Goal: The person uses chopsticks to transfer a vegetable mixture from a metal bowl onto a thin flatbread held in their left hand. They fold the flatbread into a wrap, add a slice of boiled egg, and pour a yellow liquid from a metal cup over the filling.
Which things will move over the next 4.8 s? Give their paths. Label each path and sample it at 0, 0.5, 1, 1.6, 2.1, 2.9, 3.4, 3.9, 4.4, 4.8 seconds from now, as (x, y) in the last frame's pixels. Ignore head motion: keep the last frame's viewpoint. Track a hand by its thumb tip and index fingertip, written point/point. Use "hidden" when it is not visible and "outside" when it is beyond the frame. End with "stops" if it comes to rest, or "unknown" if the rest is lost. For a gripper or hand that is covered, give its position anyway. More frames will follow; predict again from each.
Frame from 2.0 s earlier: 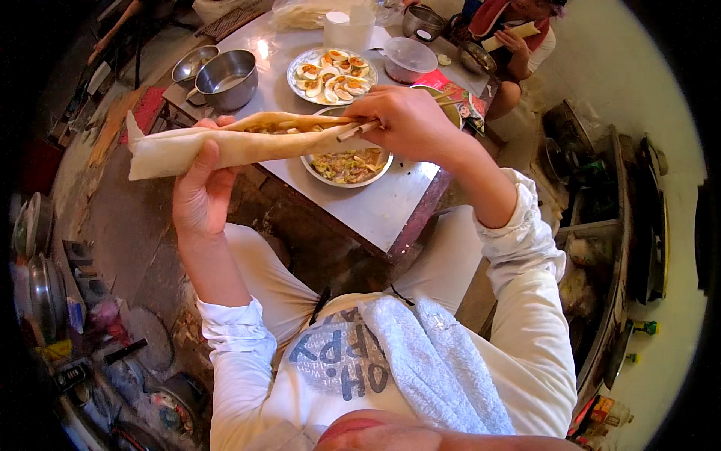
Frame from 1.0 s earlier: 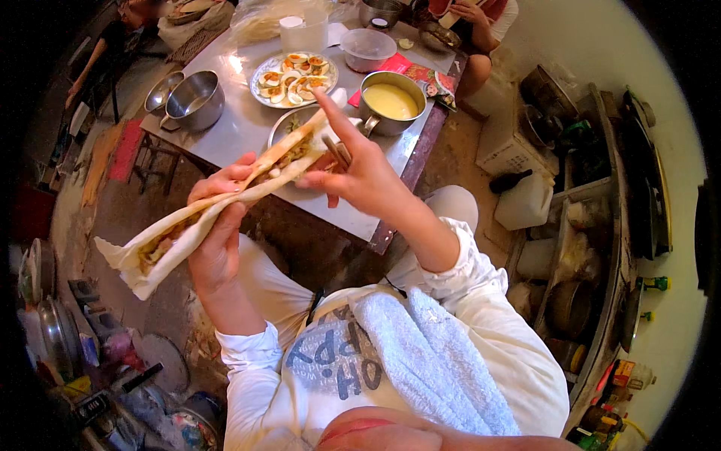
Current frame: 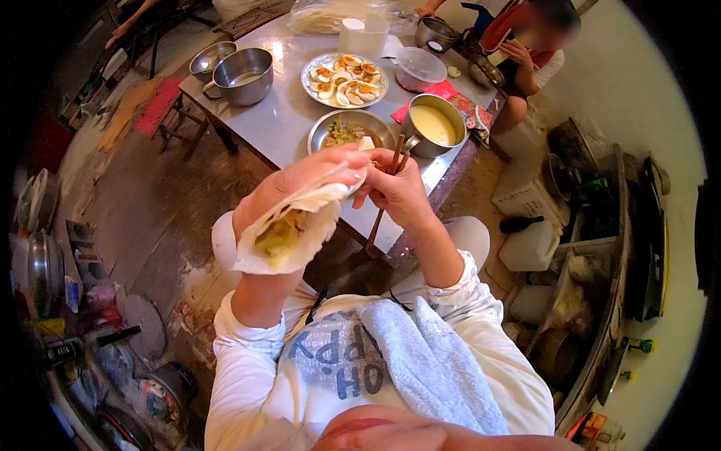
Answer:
filled flatbread wrap: (302, 212) (377, 231) (381, 232) (386, 218) (389, 210) (383, 213) (380, 211) (384, 212) (391, 228) (390, 225)
pair of brown wooden chopsticks: (386, 194) (415, 182) (421, 182) (417, 181) (419, 174) (407, 163) (405, 163) (409, 166) stops
left hand: (347, 202)/(346, 171) (417, 332)/(454, 303) (438, 312)/(450, 298) (429, 288)/(441, 276) (457, 280)/(450, 272) (431, 219)/(416, 193) (425, 230)/(419, 196) (437, 240)/(425, 207) (434, 271)/(441, 227) (428, 262)/(435, 219)
right hand: (361, 169)/(354, 162) (377, 187)/(367, 172) (379, 188)/(372, 172) (376, 193)/(369, 174) (378, 188)/(368, 170) (372, 159)/(366, 154) (374, 159)/(365, 154) (376, 162)/(367, 156) (379, 169)/(370, 161) (377, 170)/(369, 162)

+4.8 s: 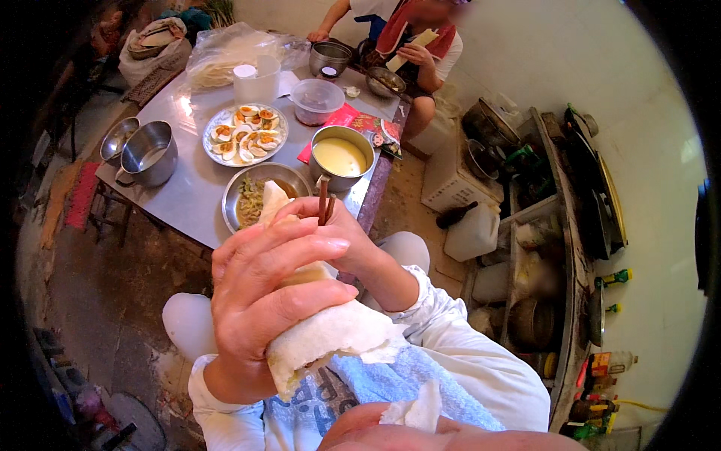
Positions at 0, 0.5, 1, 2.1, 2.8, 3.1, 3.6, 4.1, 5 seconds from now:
filled flatbread wrap: (312, 293) (309, 292) (309, 297) (298, 316) (275, 294) (259, 260) (237, 224) (249, 244) (258, 284)
pair of brown wooden chopsticks: (324, 219) (321, 219) (320, 217) (320, 230) (313, 223) (308, 232) (308, 228) (308, 232) (318, 232)
left hand: (352, 332)/(345, 291) (350, 330)/(342, 293) (348, 328)/(340, 295) (339, 356)/(327, 328) (311, 317)/(300, 278) (299, 265)/(274, 214) (292, 222)/(250, 161) (291, 234)/(273, 190) (303, 258)/(291, 238)
right hand: (289, 232)/(280, 226) (285, 231)/(277, 223) (284, 233)/(276, 223) (283, 249)/(272, 234) (278, 228)/(272, 222) (275, 215)/(271, 214) (277, 199)/(272, 208) (278, 209)/(271, 208) (287, 233)/(276, 207)

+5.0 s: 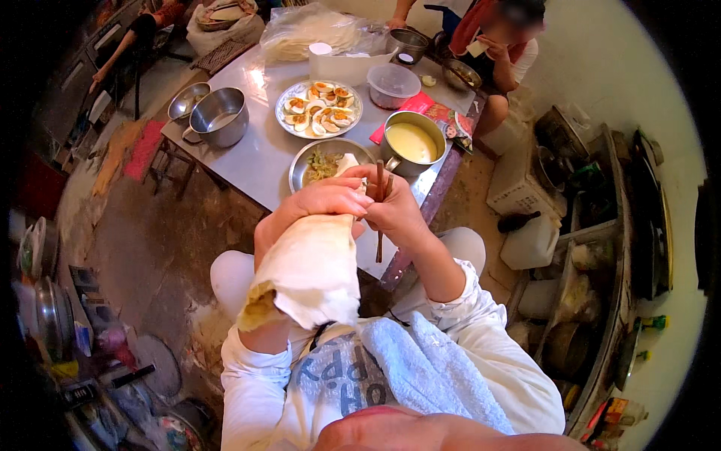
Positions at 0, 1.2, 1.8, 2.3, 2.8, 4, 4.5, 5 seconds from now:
filled flatbread wrap: (313, 248) (316, 261) (328, 252) (309, 249) (316, 241) (342, 284) (341, 280) (343, 250)
pair of brown wooden chopsticks: (381, 210) (376, 228) (383, 221) (374, 217) (382, 220) (382, 216) (383, 211) (392, 207)
left hand: (364, 228)/(355, 207) (379, 273)/(363, 242) (390, 260)/(376, 232) (377, 246)/(361, 224) (385, 242)/(365, 218) (388, 293)/(385, 274) (388, 289)/(385, 268) (379, 323)/(376, 312)
right hand: (351, 206)/(343, 179) (349, 221)/(341, 196) (353, 214)/(348, 191) (343, 211)/(339, 189) (353, 213)/(346, 188) (351, 227)/(345, 198) (351, 220)/(347, 192) (354, 227)/(349, 193)

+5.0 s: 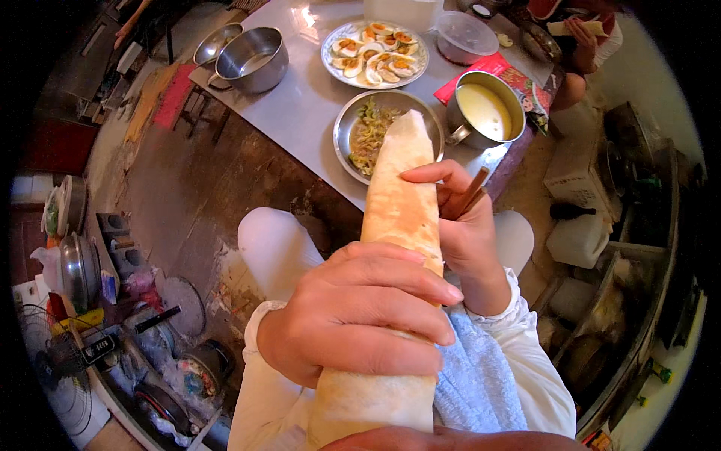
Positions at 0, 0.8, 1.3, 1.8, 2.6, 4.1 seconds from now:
filled flatbread wrap: (392, 265) (391, 219) (386, 232) (339, 213) (344, 221) (356, 230)
pair of brown wooden chopsticks: (462, 204) (455, 191) (452, 184) (421, 188) (425, 203) (428, 208)
left hand: (421, 384)/(420, 370) (435, 321)/(427, 309) (429, 315)/(419, 299) (409, 242)/(394, 211) (424, 256)/(413, 223) (440, 266)/(430, 234)

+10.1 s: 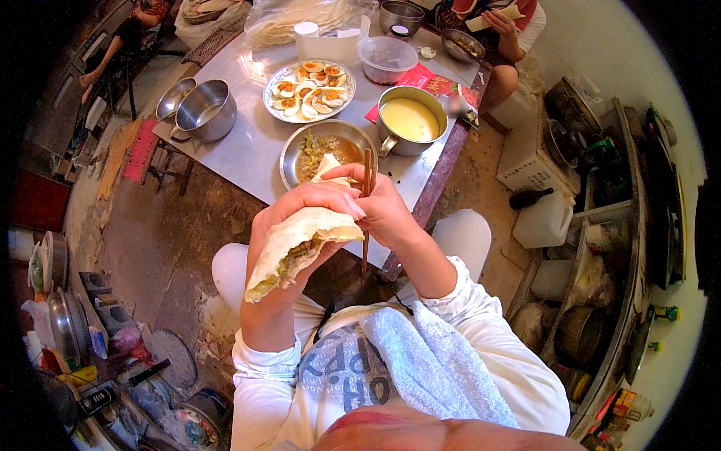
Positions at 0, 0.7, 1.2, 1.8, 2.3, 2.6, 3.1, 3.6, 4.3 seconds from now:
filled flatbread wrap: (303, 235) (303, 233) (303, 231) (302, 228) (342, 259) (350, 250) (348, 222) (336, 211) (345, 210)
pair of brown wooden chopsticks: (367, 210) (367, 209) (368, 208) (367, 208) (373, 190) (379, 186) (380, 178) (370, 170) (369, 163)
left hand: (358, 234)/(349, 215) (357, 235)/(348, 215) (360, 233)/(348, 212) (359, 227)/(348, 206) (378, 274)/(375, 238) (403, 297)/(393, 271) (376, 282)/(391, 254) (373, 253)/(359, 221) (359, 205)/(356, 182)
right hand: (339, 206)/(330, 177) (338, 205)/(330, 178) (340, 206)/(330, 177) (337, 201)/(329, 175) (343, 206)/(329, 176) (342, 209)/(328, 175) (343, 206)/(331, 174) (336, 196)/(326, 168) (338, 177)/(332, 163)

